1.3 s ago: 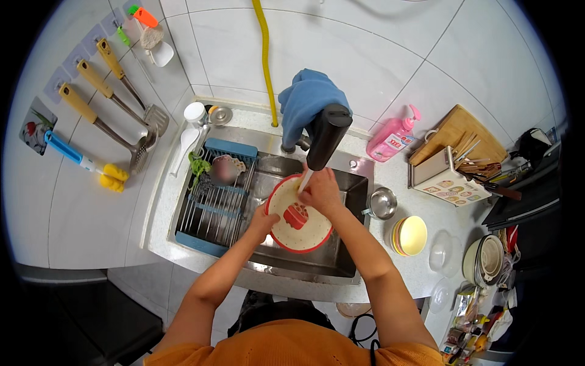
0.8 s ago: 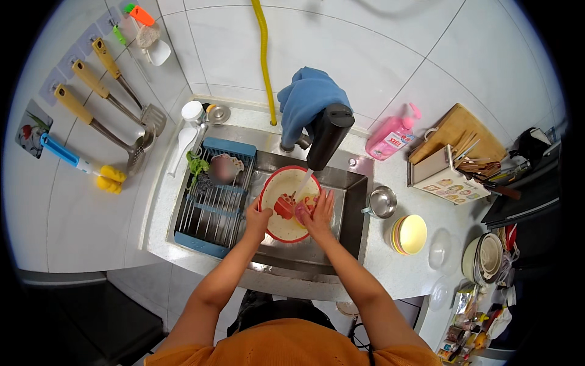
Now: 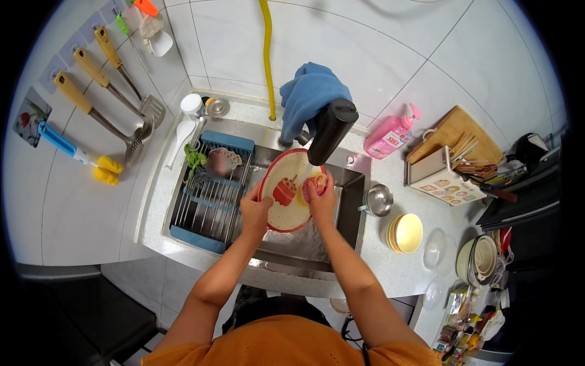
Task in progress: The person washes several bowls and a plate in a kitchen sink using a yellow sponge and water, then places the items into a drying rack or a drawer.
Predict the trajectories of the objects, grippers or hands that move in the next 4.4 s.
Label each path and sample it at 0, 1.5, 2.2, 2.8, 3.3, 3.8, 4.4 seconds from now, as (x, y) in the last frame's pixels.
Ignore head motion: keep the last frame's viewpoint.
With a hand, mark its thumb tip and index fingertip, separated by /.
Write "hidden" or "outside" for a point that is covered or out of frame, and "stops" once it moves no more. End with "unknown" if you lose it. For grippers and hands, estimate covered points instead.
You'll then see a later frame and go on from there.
red-rimmed cream plate: (292, 190) (298, 204) (294, 184) (301, 199) (295, 195) (294, 181) (307, 194)
yellow and pink sponge: (312, 189) (305, 181) (304, 209) (311, 183) (318, 178) (300, 206) (325, 179)
left hand: (270, 202)/(271, 181) (279, 194)/(280, 185) (274, 193)/(272, 187) (292, 186)/(295, 174) (277, 187)/(277, 176) (274, 188)/(271, 181) (289, 181)/(290, 170)
right hand: (309, 184)/(325, 173) (304, 178)/(310, 162) (306, 202)/(309, 199) (314, 187)/(315, 177) (312, 177)/(325, 166) (304, 197)/(309, 194) (323, 182)/(328, 175)

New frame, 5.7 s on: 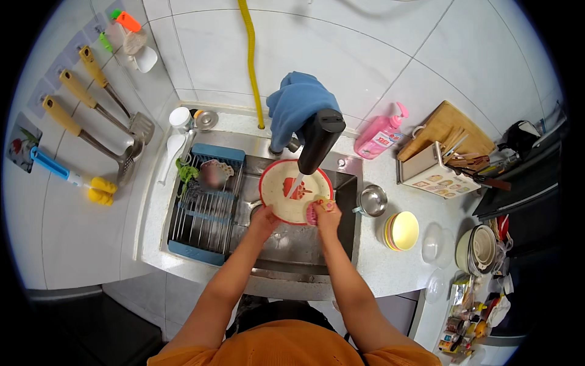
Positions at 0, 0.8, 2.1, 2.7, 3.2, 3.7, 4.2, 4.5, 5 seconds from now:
red-rimmed cream plate: (295, 192) (266, 205) (279, 215) (282, 231) (280, 218) (280, 225) (279, 221) (279, 211) (286, 212)
yellow and pink sponge: (316, 211) (318, 230) (305, 220) (284, 212) (310, 213) (300, 211) (295, 202) (311, 207) (318, 218)
left hand: (272, 205)/(275, 200) (249, 197)/(254, 196) (259, 216)/(264, 213) (283, 218)/(283, 218) (266, 216)/(268, 218) (279, 222)/(280, 219) (278, 213)/(277, 212) (265, 205)/(269, 207) (266, 202)/(272, 206)
right hand: (315, 205)/(318, 200) (312, 231)/(320, 208) (300, 202)/(296, 200) (285, 184)/(288, 187) (310, 191)/(299, 195) (293, 185)/(295, 192) (285, 179)/(288, 181) (313, 182)/(302, 189) (319, 191)/(308, 197)

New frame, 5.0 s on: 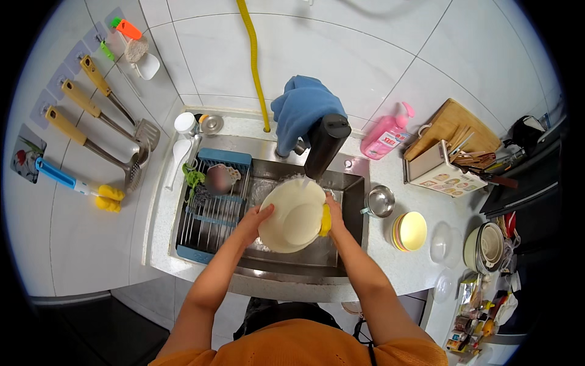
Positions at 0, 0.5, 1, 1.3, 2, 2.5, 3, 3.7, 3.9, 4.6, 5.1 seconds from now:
red-rimmed cream plate: (292, 215) (282, 204) (287, 219) (288, 216) (269, 215) (288, 230) (295, 227) (316, 189) (320, 192) (273, 227) (243, 230)
yellow and pink sponge: (325, 220) (304, 216) (291, 215) (304, 205) (282, 238) (314, 214) (315, 211) (346, 223) (345, 212) (318, 177) (326, 243)
left hand: (272, 206)/(279, 210) (258, 198)/(270, 197) (275, 207)/(279, 210) (273, 208)/(277, 209) (247, 210)/(259, 206) (268, 218)/(273, 220) (287, 219)/(288, 221) (317, 189)/(311, 187) (313, 196)/(307, 192) (261, 232)/(265, 232) (229, 231)/(234, 232)
right hand: (326, 193)/(315, 199) (312, 192)/(316, 186) (295, 183)/(305, 170) (314, 178)/(318, 181) (284, 211)/(290, 195) (308, 186)/(304, 182) (312, 185)/(310, 185) (348, 194)/(346, 194) (343, 185)/(343, 177) (308, 155)/(309, 141) (328, 218)/(328, 216)

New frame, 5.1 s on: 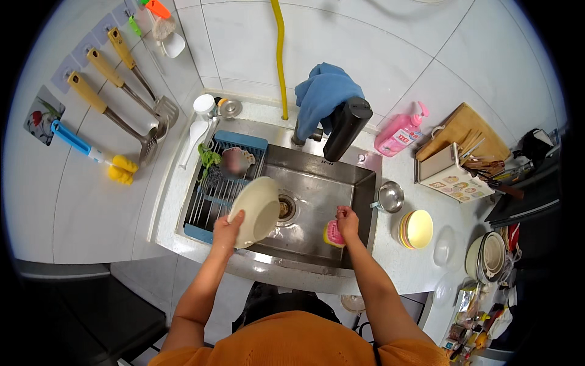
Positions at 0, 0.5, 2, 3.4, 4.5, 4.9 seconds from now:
red-rimmed cream plate: (254, 212) (194, 210) (310, 246) (319, 277) outside outside
yellow and pink sponge: (335, 233) (258, 205) (214, 187) stops
left hand: (240, 212)/(244, 214) (180, 216)/(186, 215) (296, 285)/(308, 266) (290, 277)/(302, 265) outside outside
right hand: (337, 211)/(337, 208) (278, 191)/(270, 191) (331, 254)/(326, 246) outside outside outside

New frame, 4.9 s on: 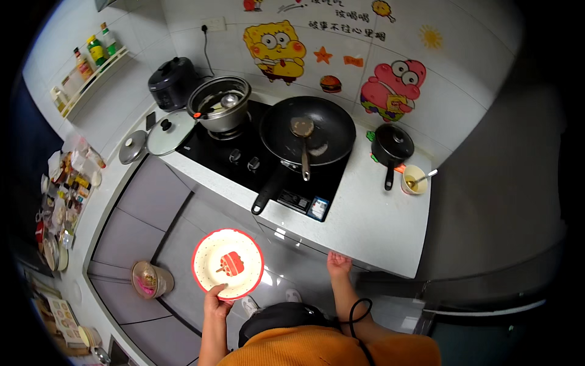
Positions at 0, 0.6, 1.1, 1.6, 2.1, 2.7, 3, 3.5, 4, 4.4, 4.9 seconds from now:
red-rimmed cream plate: (229, 264) (230, 283) (217, 294) (237, 302) (291, 306) (342, 282) (348, 271) (343, 262) (343, 262) hidden hidden
gray dish drawer with wire rack: (315, 249) (311, 249) (310, 257) (293, 284) (293, 284) (293, 284) (293, 284) (293, 284) (293, 284) (293, 284) hidden
left hand: (225, 286)/(223, 275) (225, 300)/(225, 290) (214, 309)/(216, 299) (230, 311)/(233, 302) (278, 307)/(281, 302) (308, 290)/(309, 288) (298, 297)/(300, 294) (280, 304)/(283, 300) (220, 316)/(223, 310) (170, 357)/(170, 351) outside
right hand: (348, 252)/(342, 248) (347, 255)/(342, 248) (341, 280)/(331, 276) (320, 301)/(311, 304) (318, 306)/(315, 306) (352, 289)/(353, 292) (355, 278)/(356, 280) (353, 274)/(353, 275) (312, 269)/(308, 268) (192, 298)/(191, 297) (127, 321)/(128, 321)

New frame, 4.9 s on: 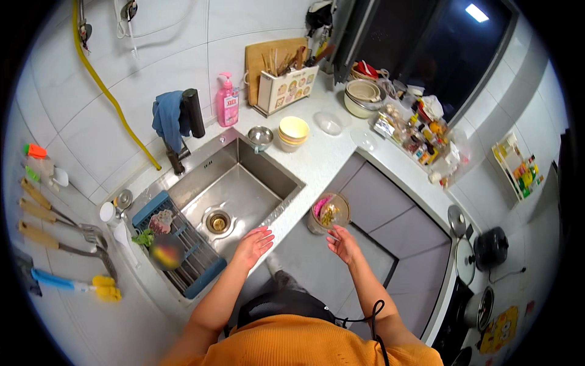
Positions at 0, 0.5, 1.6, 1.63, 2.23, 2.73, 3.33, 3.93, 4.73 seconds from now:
stack of yellow bowls: (292, 132) (294, 135) (276, 164) (274, 168) (233, 199) (226, 204) (231, 194) (238, 192) (237, 190)
left hand: (262, 233)/(266, 228) (270, 169)/(273, 169) (250, 175)/(256, 175) (246, 179)/(253, 179) (210, 208)/(221, 194) (201, 215)/(209, 197) (204, 209)/(211, 189) (209, 207)/(217, 187) (209, 203)/(219, 185)
right hand: (338, 228)/(334, 225) (304, 142)/(308, 142) (290, 167)/(281, 157) (288, 169)/(278, 158) (247, 182)/(239, 174) (231, 177)/(229, 175) (244, 171)/(231, 163) (239, 165)/(240, 164) (241, 166)/(240, 163)

